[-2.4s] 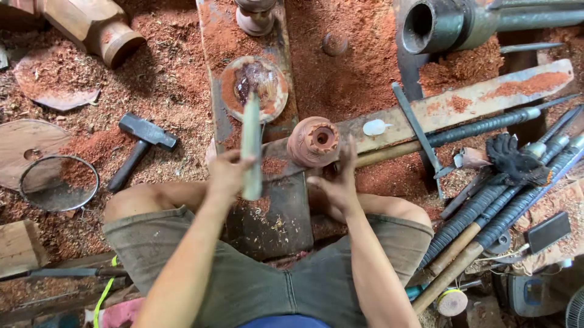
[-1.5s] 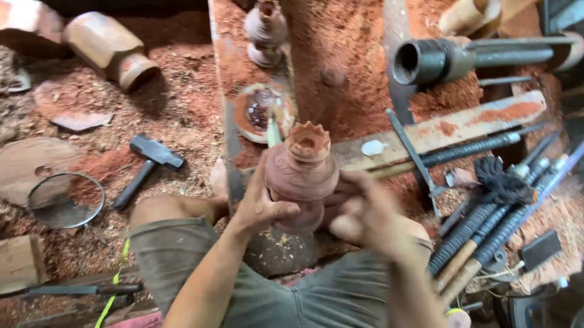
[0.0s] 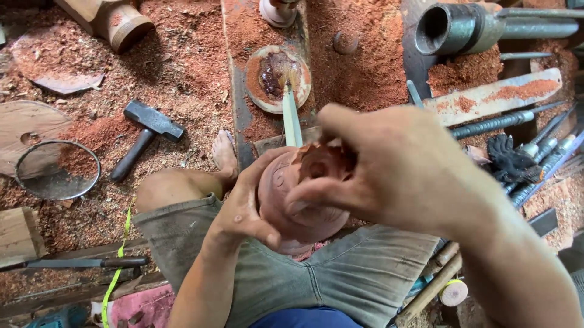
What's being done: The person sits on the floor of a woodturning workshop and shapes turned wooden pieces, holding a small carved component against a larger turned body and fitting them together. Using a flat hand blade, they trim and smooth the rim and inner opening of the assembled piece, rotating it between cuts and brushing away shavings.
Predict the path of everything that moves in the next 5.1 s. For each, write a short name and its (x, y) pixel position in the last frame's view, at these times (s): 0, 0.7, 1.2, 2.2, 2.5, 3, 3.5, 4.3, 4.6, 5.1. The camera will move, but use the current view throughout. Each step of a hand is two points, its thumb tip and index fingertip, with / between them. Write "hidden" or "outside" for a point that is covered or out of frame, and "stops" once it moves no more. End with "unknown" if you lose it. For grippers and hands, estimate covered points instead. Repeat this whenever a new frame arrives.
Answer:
carved wooden urn-shaped body: (297, 202) (305, 194) (314, 198) (309, 194) (301, 193) (283, 191) (290, 200) (194, 245) (192, 236) (198, 221)
small crown-shaped wooden top: (324, 169) (337, 169) (365, 178) (345, 176) (333, 169) (281, 152) (282, 176) (139, 275) (145, 260) (156, 242)
left hand: (275, 246)/(301, 151) (294, 243)/(297, 151) (298, 252)/(302, 155) (303, 245)/(299, 152) (289, 239)/(295, 151) (240, 233)/(240, 136) (263, 252)/(285, 131) (117, 285)/(105, 262) (111, 263)/(106, 247) (113, 236)/(115, 235)
right hand: (297, 202)/(338, 153) (323, 189)/(319, 141) (365, 204)/(342, 144) (336, 208)/(311, 153) (314, 204)/(299, 148) (306, 250)/(321, 132) (286, 209)/(306, 160) (214, 246)/(199, 226) (212, 235)/(188, 212) (203, 235)/(184, 210)

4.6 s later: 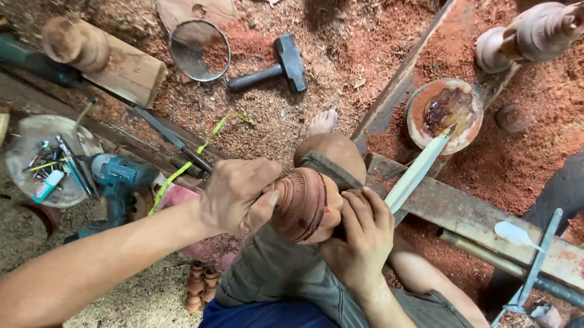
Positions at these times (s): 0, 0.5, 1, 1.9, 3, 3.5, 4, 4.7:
carved wooden urn-shaped body: (308, 206) (322, 199) (340, 195) (358, 191) (347, 214) (349, 205) (323, 235) (324, 211)
small crown-shaped wooden top: (270, 197) (288, 189) (345, 144) (383, 151) (360, 210) (359, 258) (322, 262) (349, 259)
left hand: (274, 192)/(276, 174) (299, 176)/(289, 171) (383, 155)/(342, 113) (413, 168)/(375, 132) (374, 247)/(379, 191) (363, 289)/(381, 235) (321, 303)/(316, 204) (330, 263)/(336, 187)
right hand: (333, 225)/(340, 196) (326, 219)/(338, 191) (322, 214)/(341, 196) (341, 219)/(348, 172) (308, 219)/(345, 160) (317, 234)/(342, 174) (320, 314)/(340, 243) (350, 290)/(371, 244)

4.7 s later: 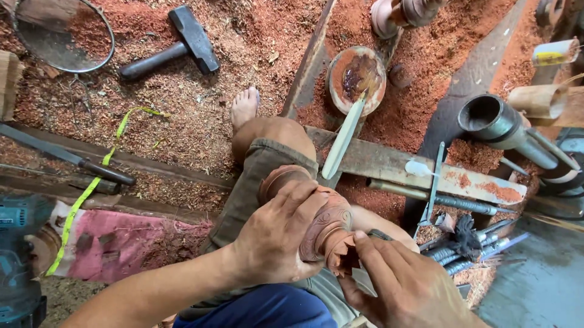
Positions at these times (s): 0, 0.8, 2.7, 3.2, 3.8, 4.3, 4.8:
carved wooden urn-shaped body: (310, 214) (317, 220) outside outside hidden hidden hidden
small crown-shaped wooden top: (342, 251) (336, 253) outside outside hidden hidden hidden
carved wooden urn-shaped body: (406, 11) (406, 11) (406, 11) (406, 11) (406, 11) (428, 47) (460, 122)
small crown-shaped wooden top: (462, 10) (462, 10) (462, 10) (462, 10) (462, 10) (488, 36) (565, 119)
left hand: (324, 258)/(321, 192) (327, 266)/(324, 197) outside outside (218, 48)/outside (452, 78)/(463, 9) (490, 156)/(523, 85)
right hand: (349, 277)/(360, 233) (345, 284)/(348, 245) unknown

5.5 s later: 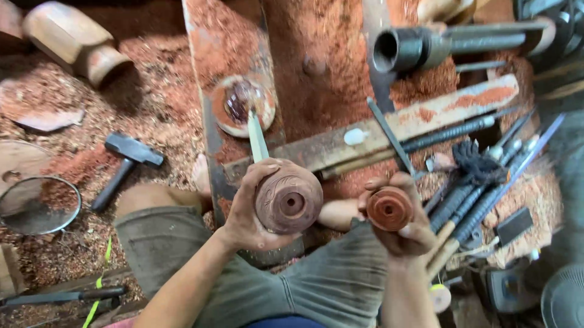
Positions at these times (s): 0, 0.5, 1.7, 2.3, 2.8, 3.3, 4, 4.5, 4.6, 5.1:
carved wooden urn-shaped body: (288, 200) (298, 203) (256, 192) (260, 176) (251, 168) (228, 188) (222, 162) (227, 164) (234, 165) (253, 161)
small crown-shaped wooden top: (389, 209) (368, 218) (337, 235) (291, 236) (250, 251) (283, 254) (279, 242) (280, 242) (281, 240) (275, 224)
left hand: (297, 233)/(275, 167) (316, 230)/(290, 176) (205, 169)/(249, 154) (218, 161)/(261, 141) (223, 156)/(255, 135) (174, 165)/(225, 143) (164, 158)/(220, 147) (173, 155)/(213, 130) (186, 157)/(217, 130) (217, 153)/(224, 138)
right hand: (403, 230)/(392, 177) (384, 235)/(374, 193) (361, 228)/(323, 202) (295, 239)/(277, 194) (245, 270)/(253, 219) (289, 272)/(283, 230) (281, 261)/(278, 219) (283, 259)/(282, 218) (284, 257)/(283, 217) (280, 232)/(289, 184)

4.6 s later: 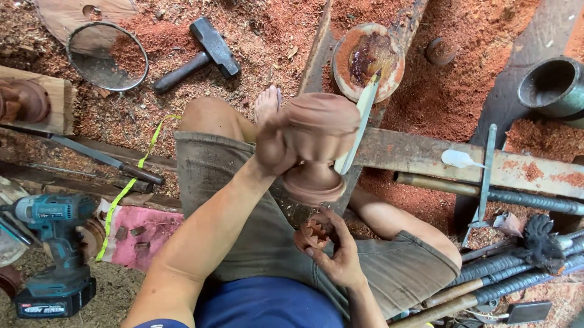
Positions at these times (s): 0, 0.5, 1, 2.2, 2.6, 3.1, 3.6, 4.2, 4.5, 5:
carved wooden urn-shaped body: (318, 138) (328, 139) (368, 163) (348, 145) (347, 159) (364, 157) (361, 152) (369, 208) (368, 203) (353, 177)
small crown-shaped wooden top: (315, 233) (323, 219) (374, 228) (389, 212) (404, 217) (414, 213) (411, 212) (432, 250) (440, 252) (401, 151)
left hand: (288, 112)/(331, 96) (310, 119)/(319, 101) (319, 136)/(363, 116) (328, 143)/(343, 101) (321, 174)/(349, 115) (351, 198)/(356, 119) (353, 177)/(343, 120) (348, 234)/(369, 174) (347, 221)/(368, 169) (337, 197)/(365, 135)
right hand: (309, 250)/(325, 210) (326, 233)/(352, 183) (371, 231)/(358, 183) (397, 226)/(400, 193) (400, 236)/(427, 195) (411, 232)/(436, 196) (412, 235)/(434, 194) (421, 265)/(466, 231) (423, 265)/(463, 232) (375, 143)/(413, 153)

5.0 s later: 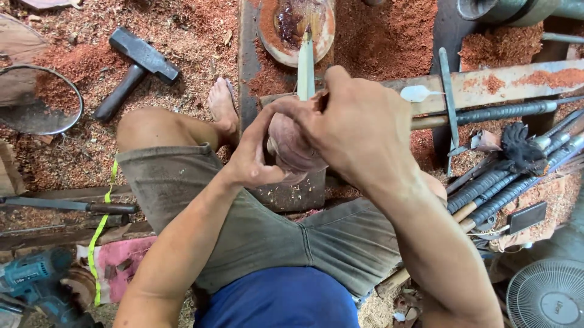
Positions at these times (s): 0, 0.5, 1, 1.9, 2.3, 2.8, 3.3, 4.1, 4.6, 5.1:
carved wooden urn-shaped body: (294, 144) (300, 162) (315, 185) (320, 198) (337, 171) (373, 125) (366, 122) (352, 111) stops
small crown-shaped wooden top: (318, 102) (317, 136) (335, 153) (347, 176) (355, 151) (395, 100) (376, 108) (360, 105) (365, 107) hidden
left hand: (284, 169)/(291, 100) (278, 189)/(314, 112) (274, 201)/(339, 133) (263, 202)/(345, 150) (295, 192)/(346, 122) (347, 158)/(380, 80) (349, 148)/(373, 82) (335, 122)/(360, 82) (362, 128)/(365, 101) unknown
right hand: (286, 103)/(333, 99) (341, 164)/(302, 104) (346, 181)/(332, 110) (353, 210)/(338, 157) (411, 206)/(416, 79) (348, 177)/(392, 124) (359, 152)/(390, 105) (356, 140)/(380, 110) (332, 137)/(372, 101) (337, 143)/(376, 109)

